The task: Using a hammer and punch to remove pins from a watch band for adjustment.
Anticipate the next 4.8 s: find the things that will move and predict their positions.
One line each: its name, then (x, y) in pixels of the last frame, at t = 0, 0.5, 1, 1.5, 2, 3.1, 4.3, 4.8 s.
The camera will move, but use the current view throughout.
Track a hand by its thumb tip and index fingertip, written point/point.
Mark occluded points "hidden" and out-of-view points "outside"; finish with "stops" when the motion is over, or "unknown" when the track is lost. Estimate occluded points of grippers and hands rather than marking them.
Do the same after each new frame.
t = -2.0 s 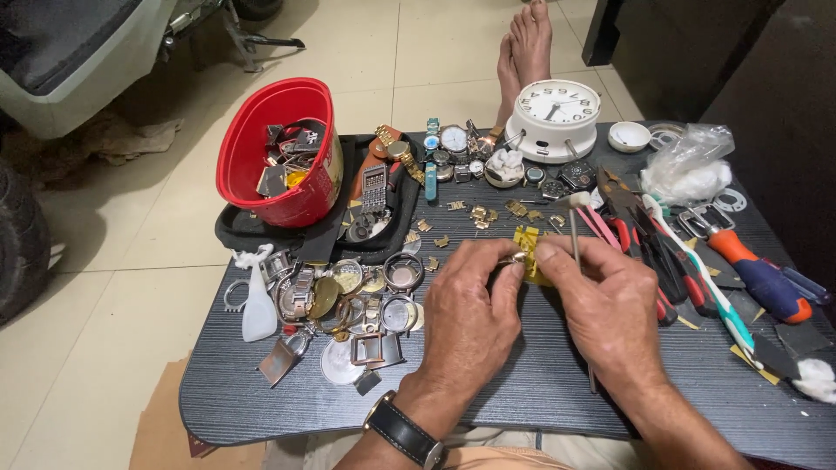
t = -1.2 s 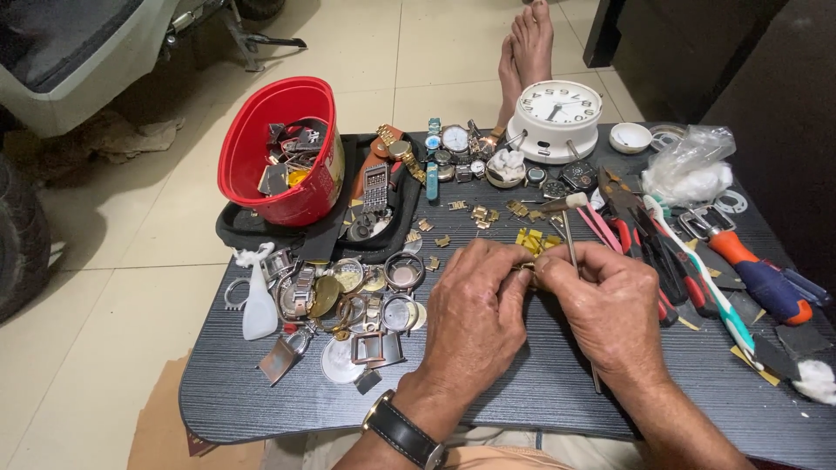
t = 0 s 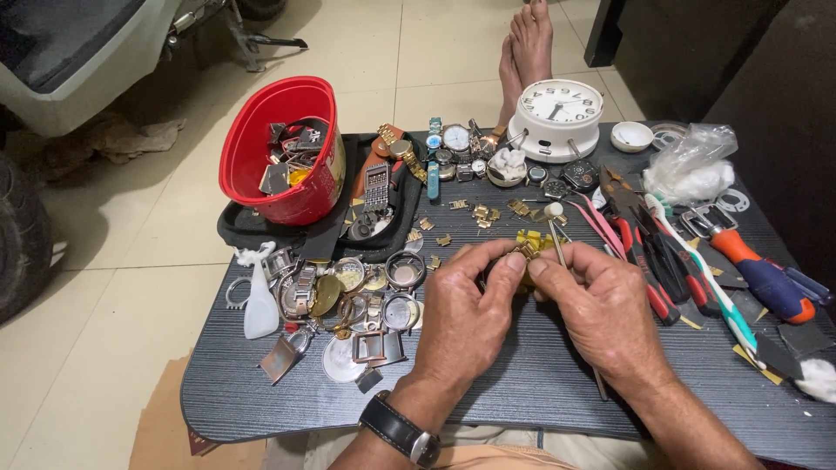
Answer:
small watchmaker's hammer: (564, 266) (565, 267) (558, 267) (570, 268) (568, 270) (556, 287) (585, 271) (578, 273)
left hand: (517, 259)/(523, 248) (506, 254)/(519, 257) (493, 251)/(514, 256) (508, 262)/(510, 247) (510, 272)/(506, 258) (504, 286)/(503, 280) (510, 278)/(513, 264) (519, 258)/(530, 248)
right hand: (533, 267)/(529, 270) (540, 273)/(535, 276) (529, 270)/(521, 262) (534, 265)/(539, 251) (542, 274)/(537, 280) (529, 291)/(538, 310) (562, 265)/(563, 266) (552, 269)/(553, 265)

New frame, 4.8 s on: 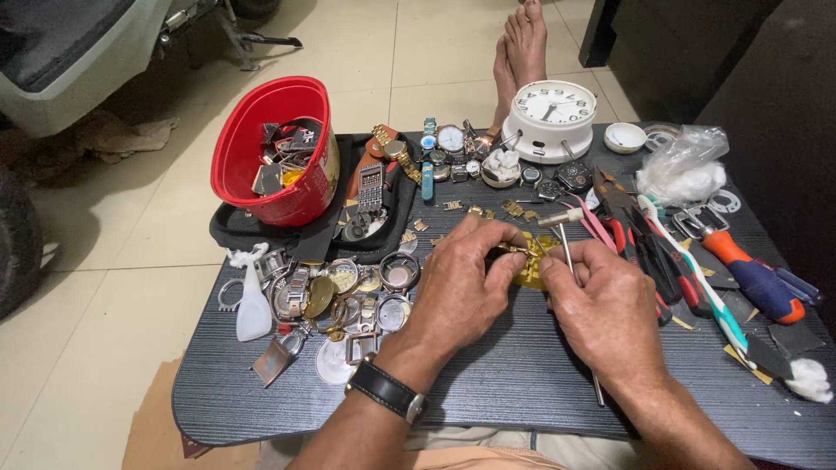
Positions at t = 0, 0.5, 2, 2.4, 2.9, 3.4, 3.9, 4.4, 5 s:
small watchmaker's hammer: (572, 273) (573, 273) (625, 264) (587, 277) (584, 280) (579, 282) (586, 281) (591, 280) (602, 279)
yellow band holder block: (536, 260) (542, 261) (555, 263) stops
gold watch with black dial: (506, 253) (510, 254) (512, 256) (514, 258) (507, 256) (505, 255) (509, 256) (511, 255) (524, 252)
left hand: (514, 258)/(525, 248) (522, 265)/(528, 250) (523, 266)/(531, 256) (521, 268)/(526, 254) (520, 267)/(520, 257) (518, 267)/(521, 257) (521, 269)/(524, 258) (527, 267)/(529, 253) (535, 263)/(541, 251)
right hand: (547, 269)/(548, 265) (548, 266)/(547, 271) (595, 257)/(596, 240) (562, 268)/(558, 264) (561, 269)/(558, 261) (557, 271)/(553, 267) (563, 271)/(553, 269) (571, 265)/(562, 263) (582, 262)/(572, 262)

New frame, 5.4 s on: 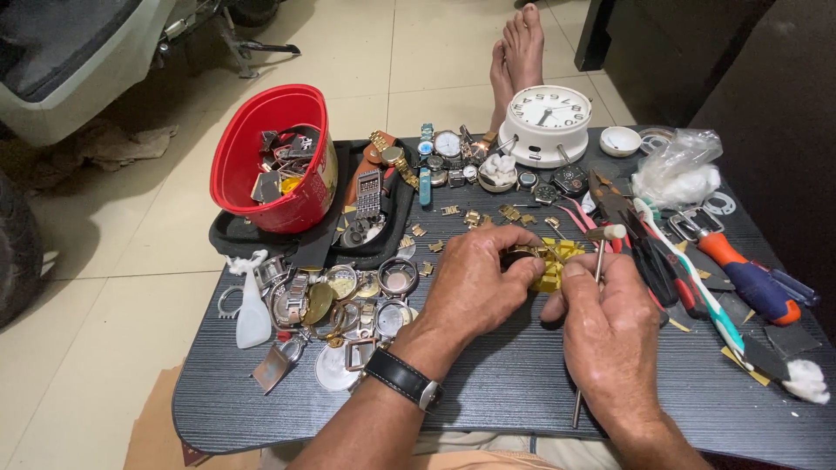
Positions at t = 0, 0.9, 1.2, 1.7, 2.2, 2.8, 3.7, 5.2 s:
small watchmaker's hammer: (597, 285) (587, 287) (592, 288) (596, 287) (586, 291) (578, 284) (612, 292) (580, 280)
right hand: (575, 270)/(567, 270) (559, 282)/(559, 278) (566, 284)/(563, 279) (567, 275)/(563, 270) (561, 285)/(562, 283) (552, 280)/(552, 287) (580, 281)/(574, 279) (555, 275)/(551, 283)

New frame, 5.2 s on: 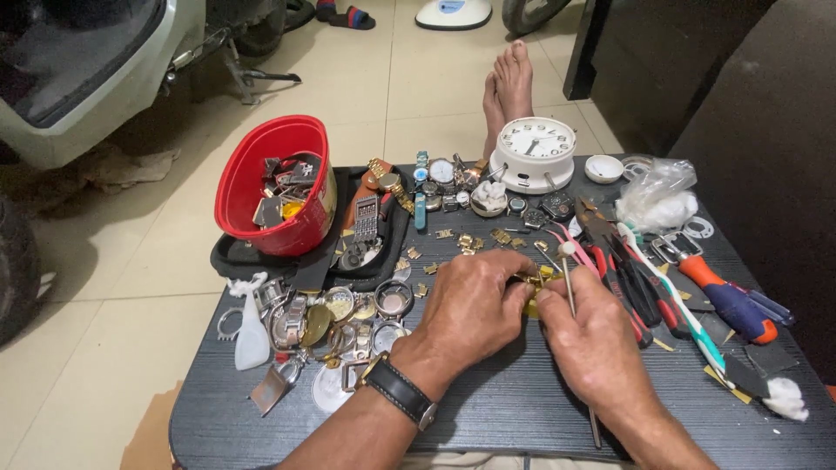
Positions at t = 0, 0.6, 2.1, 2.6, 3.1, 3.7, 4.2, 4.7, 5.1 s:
small watchmaker's hammer: (572, 303) (576, 314) (586, 305) (590, 303) (604, 301) (600, 302) (548, 263) (577, 291) (591, 277)
yellow band holder block: (542, 290) (542, 290) (542, 290) (548, 295) (559, 295) (557, 296) (540, 304) stops
gold watch with black dial: (522, 279) (520, 281) (510, 292) (489, 281) (517, 282) (523, 283) (475, 262) (475, 259) (472, 268)
left hand: (518, 290)/(528, 275) (517, 289)/(528, 271) (527, 288)/(533, 293) (505, 281)/(512, 259) (540, 287)/(534, 278) (539, 288)/(535, 288) (481, 265)/(484, 254) (477, 278)/(463, 229) (492, 270)/(481, 241)
right hand: (548, 298)/(544, 306) (549, 307)/(542, 313) (561, 302)/(553, 312) (566, 293)/(555, 308) (582, 296)/(567, 306) (577, 296)/(564, 303) (529, 250)/(529, 258) (556, 284)/(567, 253) (569, 269)/(566, 260)

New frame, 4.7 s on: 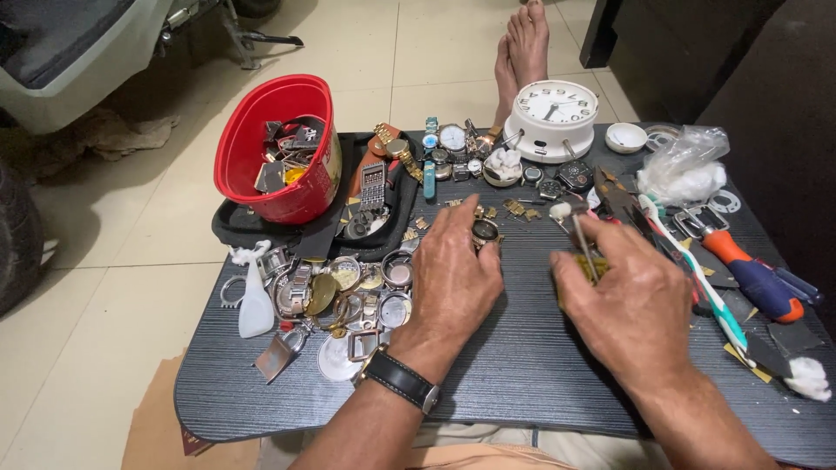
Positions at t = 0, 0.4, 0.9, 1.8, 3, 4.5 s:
small watchmaker's hammer: (590, 265) (607, 250) (598, 285) (673, 228) (610, 274) (632, 291)
yellow band holder block: (575, 274) (575, 274) (562, 270) (632, 204) (624, 220) (624, 220)
thin metal pin punch: hidden hidden (521, 255) (508, 284) (511, 278) (528, 260)
left hand: (485, 250)/(471, 199) (502, 241)/(491, 211) (497, 247)/(502, 233) (494, 254)/(490, 214) (493, 249)/(491, 226) (418, 267)/(408, 275)
right hand: (568, 257)/(581, 225) (584, 241)/(581, 232) (569, 272)/(565, 258) (593, 214)/(664, 227) (594, 271)/(585, 250) (531, 273)/(529, 252)

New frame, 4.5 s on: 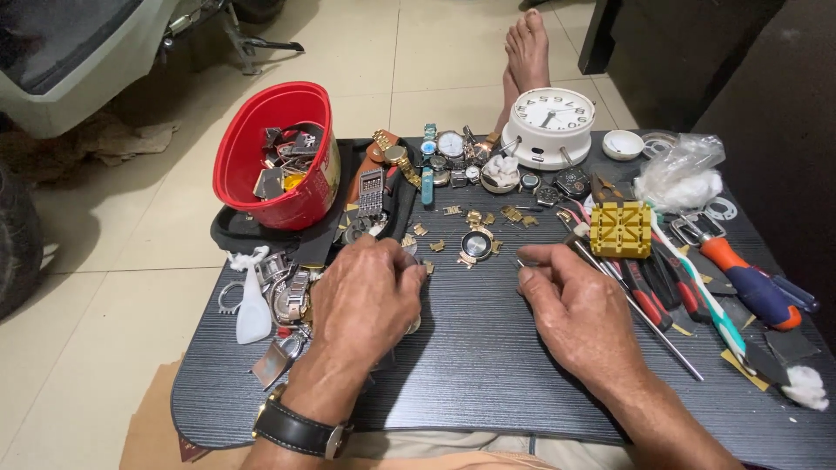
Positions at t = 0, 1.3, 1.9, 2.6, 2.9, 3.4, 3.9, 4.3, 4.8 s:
silver watch case with metal band: (392, 315) (392, 315) (392, 315) (393, 314) (396, 298) (381, 289) (367, 281) stops
left hand: (415, 273)/(406, 281) (347, 296)/(352, 296) (358, 291)/(367, 287) (374, 309)/(379, 308) (371, 296)/(376, 300) (366, 275)/(367, 269) (336, 266)/(349, 256) (411, 289)/(399, 283) (373, 304)/(364, 306)

